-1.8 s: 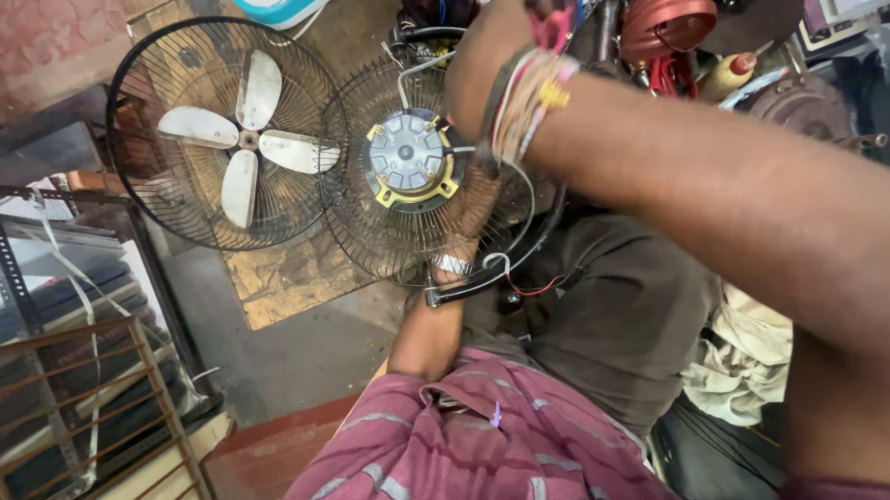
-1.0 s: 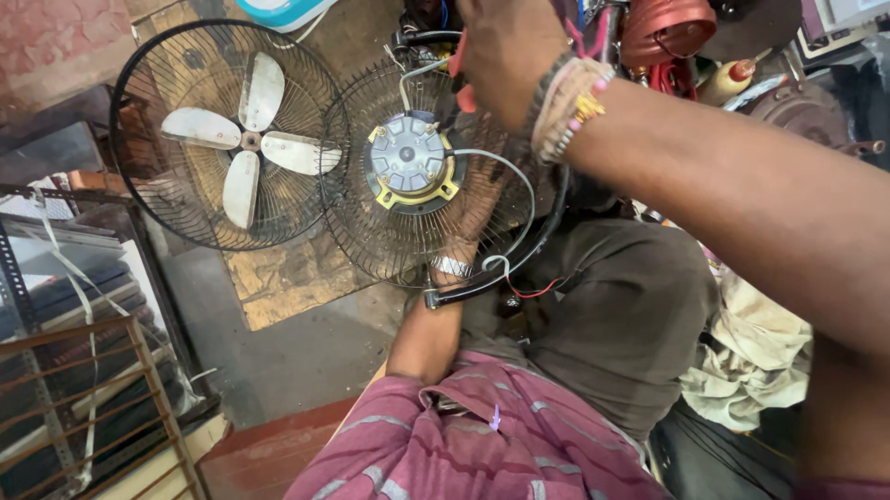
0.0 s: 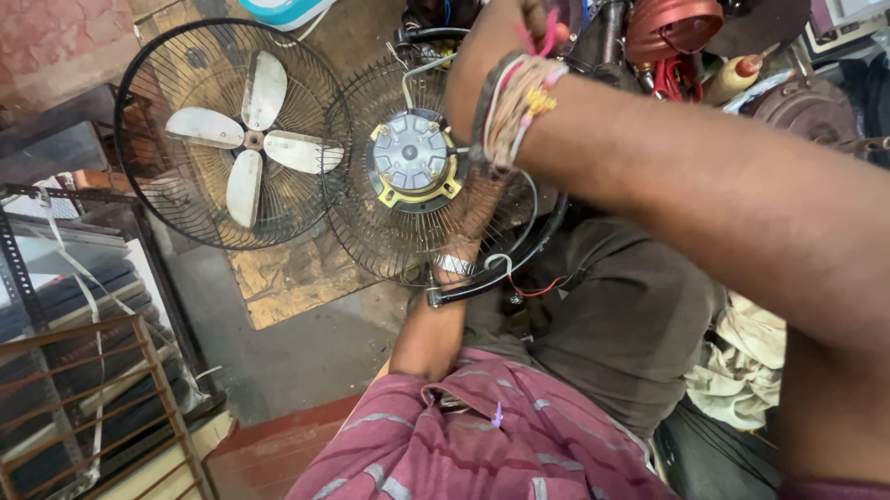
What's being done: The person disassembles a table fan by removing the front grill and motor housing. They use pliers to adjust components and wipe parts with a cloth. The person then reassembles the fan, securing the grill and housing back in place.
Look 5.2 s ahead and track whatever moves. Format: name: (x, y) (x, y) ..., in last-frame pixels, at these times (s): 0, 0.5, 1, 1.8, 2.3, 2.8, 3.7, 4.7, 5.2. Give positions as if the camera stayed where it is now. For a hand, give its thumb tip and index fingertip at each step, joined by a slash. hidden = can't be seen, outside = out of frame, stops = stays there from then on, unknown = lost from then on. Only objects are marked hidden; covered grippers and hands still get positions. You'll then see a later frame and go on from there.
table fan with motor and rear wire grill: (416, 167) (414, 167) (411, 167) (409, 171) (402, 168) (404, 160) (412, 127) (401, 56) (513, 26)
red-handled pliers: (457, 73) (468, 66) (462, 68) (452, 72) hidden hidden outside (615, 24) outside
left hand: (443, 153)/(479, 123) (442, 150)/(480, 114) (442, 151)/(477, 119) (437, 148)/(475, 112) (426, 155)/(471, 119) (429, 142)/(463, 105) (423, 125)/(455, 90) (411, 61)/(442, 45) (488, 14)/outside
right hand: (510, 103)/(498, 74) (500, 74)/(484, 36) (491, 81)/(476, 57) (468, 75)/(450, 55) (461, 72)/(445, 37) (465, 86)/(481, 56) (657, 35)/(669, 2) (586, 67)/(586, 48) (627, 42)/(630, 8)

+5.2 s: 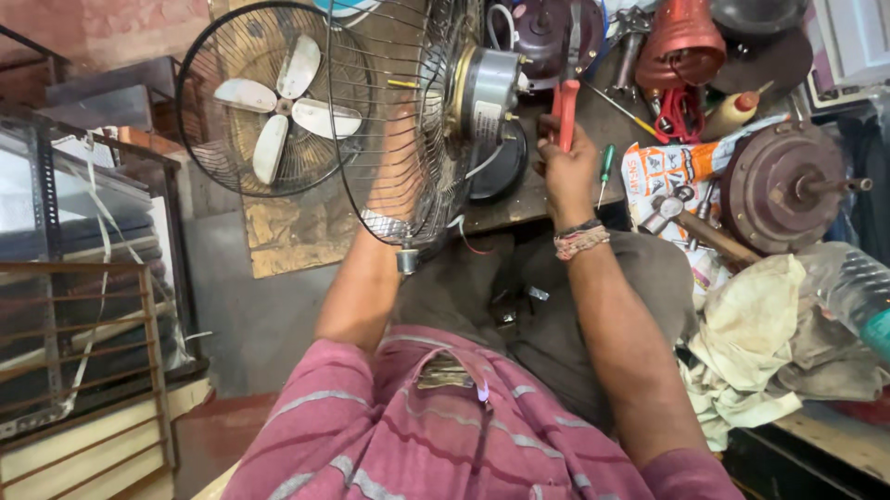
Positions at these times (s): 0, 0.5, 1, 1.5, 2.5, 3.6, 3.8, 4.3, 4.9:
table fan with motor and rear wire grill: (442, 114) (453, 112) (470, 108) (478, 108) (492, 98) (505, 95) stops
red-handled pliers: (567, 103) (644, 90) (597, 130) (599, 129) (617, 119) (627, 127) (632, 125) (635, 121) (616, 158)
left hand: (420, 102)/(431, 83) (393, 115)/(384, 92) (470, 133)/(469, 117) (472, 134)/(477, 112) (478, 155)/(494, 121) (502, 122)/(503, 108) (503, 121)/(504, 106) (505, 120)/(506, 107) (510, 113)/(501, 107)
right hand: (540, 140)/(545, 113) (623, 132)/(623, 106) (665, 157)/(645, 139) (668, 158)/(653, 141) (689, 142)/(674, 120) (693, 170)/(664, 137) (695, 156)/(675, 127) (709, 130)/(678, 101) (672, 205)/(620, 161)

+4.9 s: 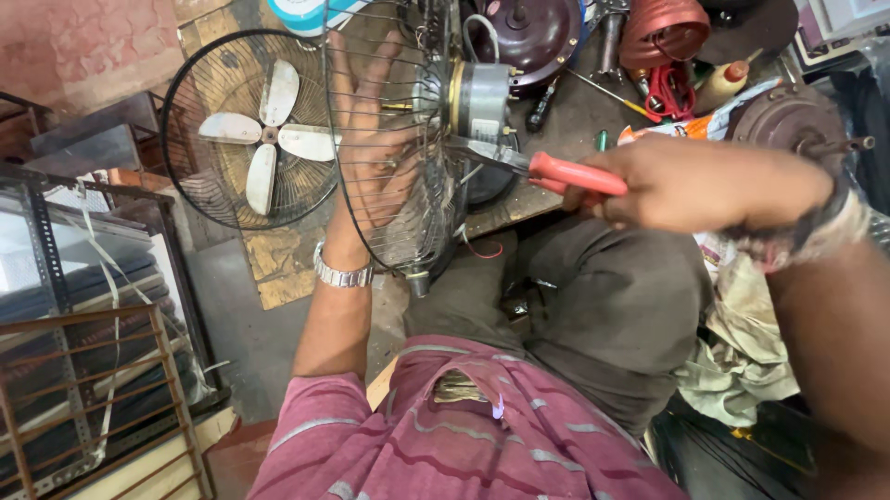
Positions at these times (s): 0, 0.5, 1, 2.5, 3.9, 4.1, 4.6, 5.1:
table fan with motor and rear wire grill: (437, 118) (444, 113) (444, 110) (445, 106) (422, 88) (419, 90) (439, 80) (510, 50)
red-handled pliers: (545, 168) (562, 134) (555, 156) (566, 155) (638, 74) (637, 74) (626, 75) (670, 83)
left hand: (437, 138)/(429, 132) (445, 135)/(443, 120) (443, 127)/(441, 123) (443, 122)/(443, 123) (369, 78)/(374, 65) (359, 50)/(372, 66) (391, 51)/(386, 64) (371, 154)/(425, 64)
right hand: (602, 209)/(551, 170) (630, 157)/(604, 136) (610, 205)/(569, 174) (619, 194)/(581, 192) (597, 130)/(592, 110) (599, 131)/(591, 111) (598, 135)/(590, 117) (672, 164)/(645, 125)

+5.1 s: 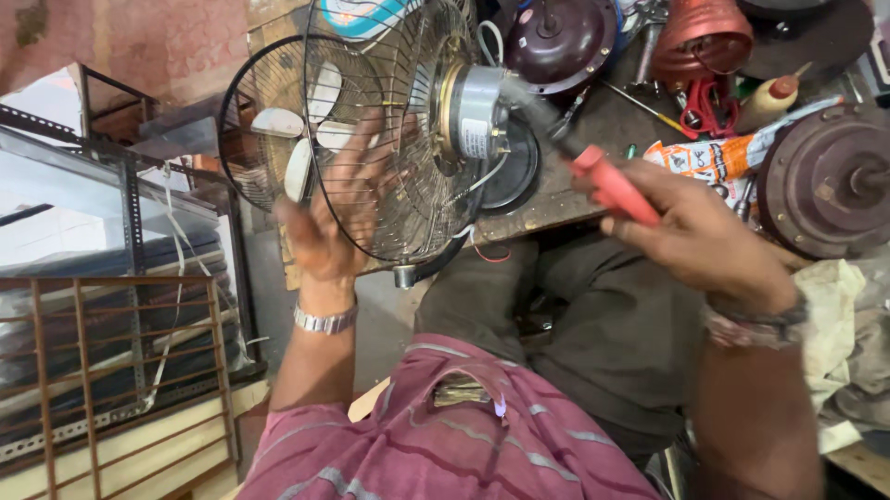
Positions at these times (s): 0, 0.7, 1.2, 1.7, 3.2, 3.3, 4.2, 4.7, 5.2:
table fan with motor and rear wire grill: (437, 122) (433, 108) (430, 101) (446, 38) outside outside outside outside outside
red-handled pliers: (584, 160) (559, 152) (555, 123) (615, 133) (746, 6) (746, 6) (746, 6) (686, 60) outside
left hand: (291, 210)/(369, 128) (406, 205)/(411, 123) (400, 203)/(408, 117) (403, 169)/(411, 75) (485, 131)/(489, 43) (488, 130)/(494, 42) (497, 126)/(505, 36) (509, 106)/(512, 12) (510, 107)/(516, 12)
right hand: (608, 229)/(590, 188) (606, 209)/(587, 192) (616, 159)/(576, 118) (612, 170)/(633, 144) (551, 50)/(561, 16) (554, 49)/(564, 10) (577, 36)/(586, 13) (660, 106)/(687, 78) (788, 138)/(765, 101)

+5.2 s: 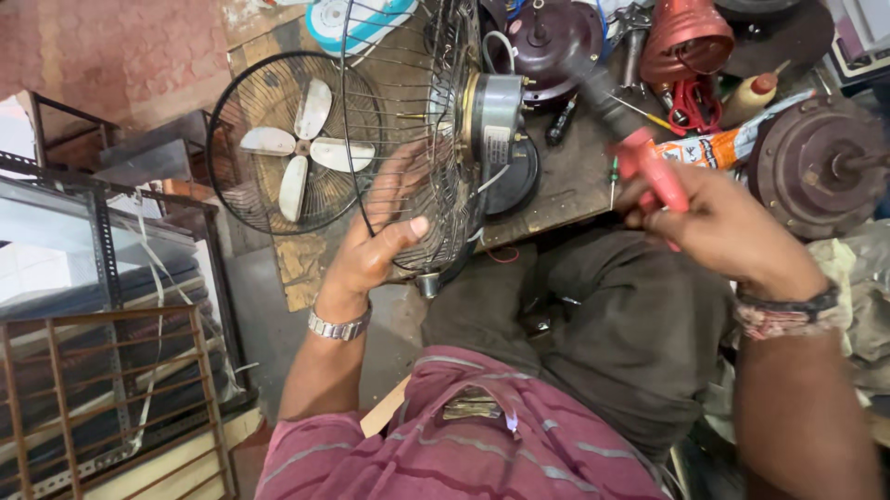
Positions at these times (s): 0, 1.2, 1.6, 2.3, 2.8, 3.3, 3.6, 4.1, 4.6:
table fan with motor and rear wire grill: (452, 131) (451, 135) (445, 137) (483, 108) (483, 108) (483, 108) (483, 108) (483, 108) (482, 99)
red-handled pliers: (640, 150) (612, 149) (599, 155) (675, 86) stops
pale yellow cloth: (834, 271) (834, 271) (834, 271) outside (686, 153) (655, 173) (646, 137) (265, 294) (465, 182)
left hand: (422, 226)/(423, 145) (423, 231)/(418, 141) (424, 226)/(376, 148) (586, 194)/(602, 174) (631, 235)/(646, 192) (603, 218)/(642, 200) (666, 258)/(645, 191) (237, 363)/(177, 350) (369, 179)/(393, 129)
right hand: (647, 223)/(629, 193) (648, 201)/(626, 153) (587, 186)/(607, 147) (852, 351)/(872, 313) (660, 179)/(664, 144) (555, 252)/(551, 221) (676, 186)/(649, 163) (706, 269)/(701, 258) (507, 141)/(512, 115)

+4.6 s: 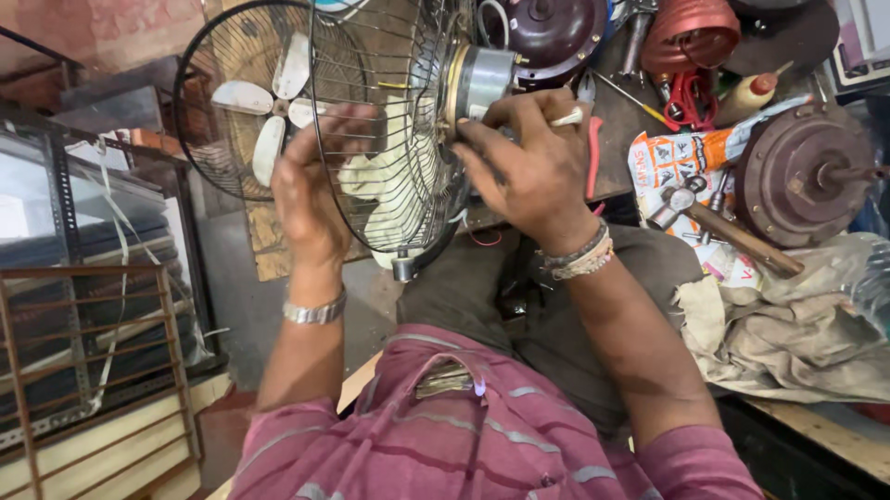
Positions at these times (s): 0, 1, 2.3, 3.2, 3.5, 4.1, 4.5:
table fan with motor and rear wire grill: (431, 111) (433, 106) (436, 100) stops
left hand: (322, 176)/(353, 125) (390, 198)/(402, 116) (390, 201)/(403, 117) (392, 196)/(405, 115) (394, 196)/(407, 117) stops
right hand: (459, 150)/(463, 126) (480, 145)/(461, 123) (461, 128)/(458, 121) (455, 131)/(464, 116) stops

